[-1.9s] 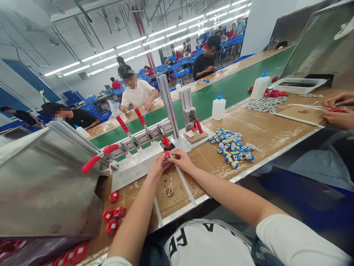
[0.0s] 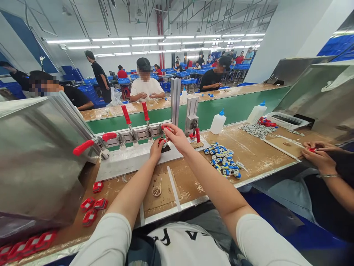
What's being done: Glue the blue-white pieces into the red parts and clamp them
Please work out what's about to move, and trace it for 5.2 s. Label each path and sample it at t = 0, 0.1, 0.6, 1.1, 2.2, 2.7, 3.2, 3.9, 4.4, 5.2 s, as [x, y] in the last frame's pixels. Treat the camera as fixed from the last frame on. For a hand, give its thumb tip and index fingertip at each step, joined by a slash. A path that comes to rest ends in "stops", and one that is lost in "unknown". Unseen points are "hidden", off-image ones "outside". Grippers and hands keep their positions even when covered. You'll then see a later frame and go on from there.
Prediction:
red plastic part: [100, 204] [100, 204] [100, 204] [100, 204] [100, 204] [100, 204] [100, 204] [132, 179] [153, 169] [155, 171]
red-handled toggle clamp: [165, 128] [166, 128] [165, 134] [165, 137] [164, 137] [166, 140] stops
thin glue stick: hidden hidden hidden hidden hidden hidden hidden hidden [162, 176] [159, 165]
right hand: [164, 129]/[162, 126] [164, 128]/[162, 127] [165, 130]/[163, 132] [165, 139]/[164, 139] [165, 143]/[163, 144] [165, 150]/[164, 152] [164, 160]/[165, 161] [156, 188]/[165, 187] [161, 170]/[170, 173] [160, 160]/[168, 167]

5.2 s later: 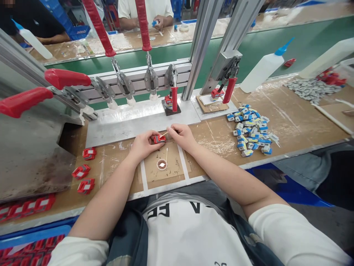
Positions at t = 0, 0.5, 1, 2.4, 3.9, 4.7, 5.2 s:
red plastic part: [158, 139] [156, 138] [156, 138] [158, 140] [207, 114] [205, 99] [204, 91]
red-handled toggle clamp: [230, 90] [230, 90] [230, 90] [230, 90] [230, 90] outside [240, 16]
blue-white piece: hidden hidden hidden [199, 133] [209, 120] hidden hidden
left hand: [163, 144]/[160, 138] [162, 143]/[158, 137] [161, 142]/[159, 136] [166, 148]/[157, 135] [217, 129]/[212, 113] [212, 93]/[205, 92] [215, 92]/[206, 89]
right hand: [165, 127]/[177, 136] [167, 129]/[178, 136] [167, 130]/[177, 138] [203, 136]/[196, 134] [216, 121]/[205, 123] [274, 15]/[262, 9] [225, 87]/[220, 87]

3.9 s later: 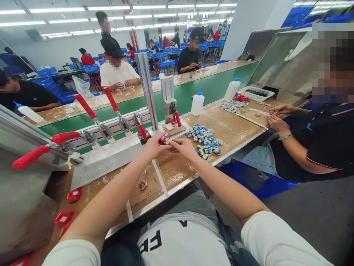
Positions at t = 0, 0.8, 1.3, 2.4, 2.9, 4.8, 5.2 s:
red plastic part: [164, 138] [164, 129] [164, 124] [170, 119] [171, 120] [169, 125] [169, 125]
red plastic part: [65, 231] [65, 231] [65, 231] [65, 231] [65, 231] [57, 221] [92, 196]
red-handled toggle clamp: [178, 119] [171, 82] [170, 85] [181, 106] [183, 114] [174, 122] [174, 122]
left hand: [173, 146]/[170, 136] [167, 124]/[166, 124] [171, 122]/[166, 121] [176, 121]/[172, 120] [177, 121]/[172, 120] [82, 219]/[86, 215] [74, 227]/[67, 223]
right hand: [169, 141]/[168, 144] [177, 88]/[172, 86] [179, 118]/[176, 118] [183, 108]/[177, 105] [183, 118]/[181, 108] [185, 111]/[185, 109] [147, 159]/[155, 162]

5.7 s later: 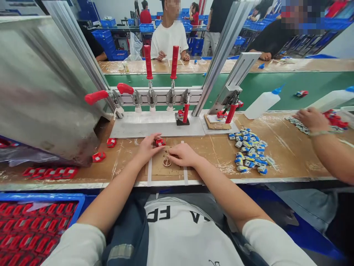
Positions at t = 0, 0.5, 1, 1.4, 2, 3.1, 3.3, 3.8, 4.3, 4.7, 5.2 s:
red plastic part: [159, 142] [167, 137] [169, 139] [169, 138] [170, 139] [165, 133] [163, 132] [162, 131] [166, 134] [163, 137] [163, 135]
thin glue stick: hidden [174, 147] [174, 138] [176, 139] [175, 140] hidden hidden hidden hidden hidden hidden
blue-white piece: hidden hidden hidden hidden hidden [230, 133] [210, 134] [173, 131] [174, 133] [167, 140] hidden
left hand: [163, 146]/[160, 135] [171, 145]/[168, 133] [171, 147]/[170, 136] [171, 147]/[170, 136] [171, 147]/[170, 137] [171, 139]/[165, 131] [169, 137]/[167, 128] [168, 138]/[164, 130] [166, 130]/[168, 135] [163, 132]/[163, 142] [166, 123]/[164, 139]
right hand: [167, 157]/[176, 158] [178, 143]/[184, 148] [178, 135]/[181, 142] [181, 137]/[184, 143] [179, 138]/[183, 143] [229, 135]/[231, 135] [210, 134]/[209, 133] [174, 134]/[173, 129] [175, 138]/[172, 132] [170, 143]/[164, 137] [166, 142]/[168, 130]

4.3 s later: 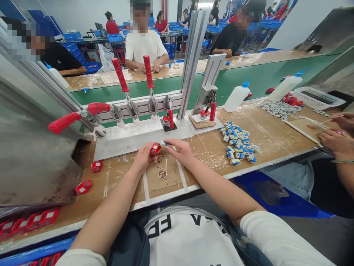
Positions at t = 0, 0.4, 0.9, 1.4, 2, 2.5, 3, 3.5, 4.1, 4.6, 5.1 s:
red plastic part: [155, 149] [153, 153] [155, 147] [171, 135] [166, 130] [171, 122] [170, 121] [167, 119] stops
red-handled toggle clamp: [171, 119] [171, 119] [171, 119] [171, 119] [176, 114] [176, 110] [174, 102] [176, 102] [174, 113] [171, 118] [172, 119]
blue-white piece: [164, 143] [158, 151] hidden hidden hidden hidden hidden hidden hidden hidden hidden
left hand: [155, 142]/[158, 145] [153, 143]/[155, 154] [154, 134]/[155, 151] [172, 141]/[171, 132] [167, 134]/[167, 124] [172, 125]/[172, 119] [170, 125]/[169, 118] [168, 121]/[166, 116] [167, 121]/[167, 117] [168, 122]/[167, 117] [112, 167]/[98, 165]
right hand: [165, 148]/[162, 142] [162, 154]/[154, 149] [158, 154]/[157, 140] [170, 136]/[173, 136] [176, 113]/[180, 115] [178, 108]/[182, 111] [175, 93]/[170, 98] [172, 94]/[171, 99] [172, 117]/[173, 117] [169, 128]/[168, 129] [163, 153]/[171, 155]

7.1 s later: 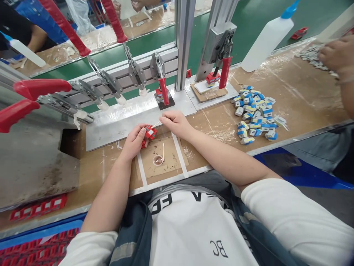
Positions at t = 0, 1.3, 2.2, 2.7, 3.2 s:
red plastic part: [145, 142] [146, 142] [134, 144] [127, 153] [124, 160]
red plastic part: [150, 132] [151, 132] [132, 126] [132, 127] [136, 131]
blue-white piece: hidden hidden hidden [239, 105] [191, 131]
left hand: [146, 128]/[151, 128] [148, 130]/[151, 128] [122, 118]/[135, 121] [117, 121]/[136, 121] [122, 126]/[141, 125]
right hand: [159, 118]/[170, 124] [160, 119]/[170, 125] [170, 142]/[179, 140] [238, 113]/[242, 111] [192, 135]/[190, 131]

